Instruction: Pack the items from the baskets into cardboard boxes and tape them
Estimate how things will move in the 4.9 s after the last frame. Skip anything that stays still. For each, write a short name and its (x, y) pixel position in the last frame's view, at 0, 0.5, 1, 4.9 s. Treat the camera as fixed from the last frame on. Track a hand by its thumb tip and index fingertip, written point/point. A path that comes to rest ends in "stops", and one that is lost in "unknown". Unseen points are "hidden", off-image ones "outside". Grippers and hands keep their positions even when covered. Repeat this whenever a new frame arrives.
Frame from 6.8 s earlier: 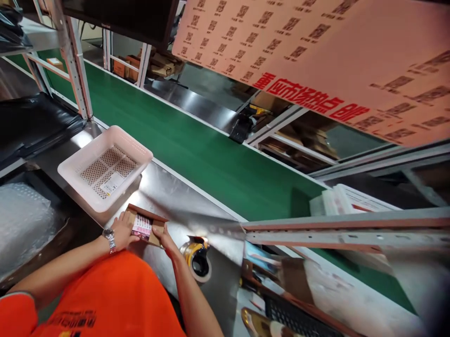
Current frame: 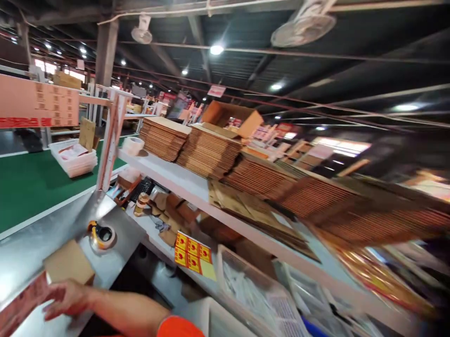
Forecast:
white shipping label: hidden (119, 284) (173, 271) (104, 270)
right hand: (38, 315)/(42, 301) (120, 278)/(124, 279) (183, 278)/(181, 287) (108, 282)/(115, 282)

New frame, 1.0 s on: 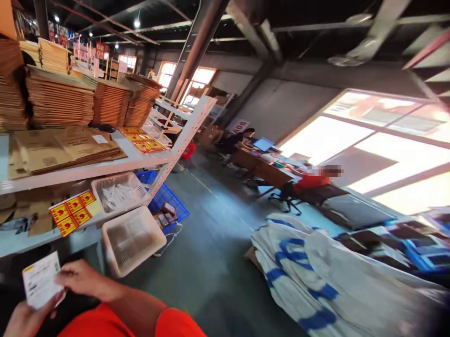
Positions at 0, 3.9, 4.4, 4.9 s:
white shipping label: (42, 280) outside outside outside
left hand: (67, 280)/(64, 287) outside outside unknown
right hand: (48, 282)/(58, 284) outside outside outside

